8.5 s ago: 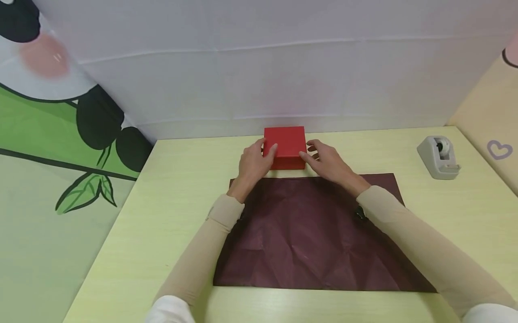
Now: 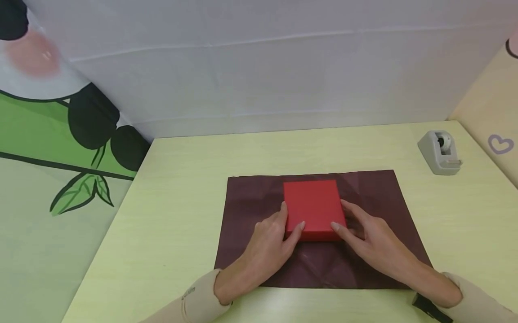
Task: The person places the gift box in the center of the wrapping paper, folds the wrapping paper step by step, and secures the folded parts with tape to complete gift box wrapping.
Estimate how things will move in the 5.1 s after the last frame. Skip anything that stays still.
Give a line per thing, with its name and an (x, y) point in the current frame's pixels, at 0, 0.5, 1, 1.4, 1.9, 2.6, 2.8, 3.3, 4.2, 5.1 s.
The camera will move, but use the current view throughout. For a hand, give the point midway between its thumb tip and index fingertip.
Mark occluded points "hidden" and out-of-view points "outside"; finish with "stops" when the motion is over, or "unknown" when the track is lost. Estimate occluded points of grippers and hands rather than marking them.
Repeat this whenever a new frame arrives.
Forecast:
left hand: (288, 212) (291, 215) (293, 216) (292, 217) (296, 219) (304, 227) stops
right hand: (325, 214) (328, 217) (330, 218) (330, 218) (329, 218) (331, 220) (333, 218) (341, 218) (354, 210) (373, 203)

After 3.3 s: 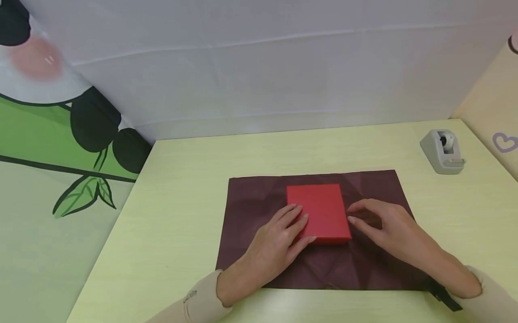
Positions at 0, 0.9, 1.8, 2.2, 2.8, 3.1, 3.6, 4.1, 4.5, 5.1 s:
right hand: (340, 218) (355, 210) (374, 203) (387, 200) (397, 207) (398, 210) (401, 206) (399, 208) (397, 205) (397, 200)

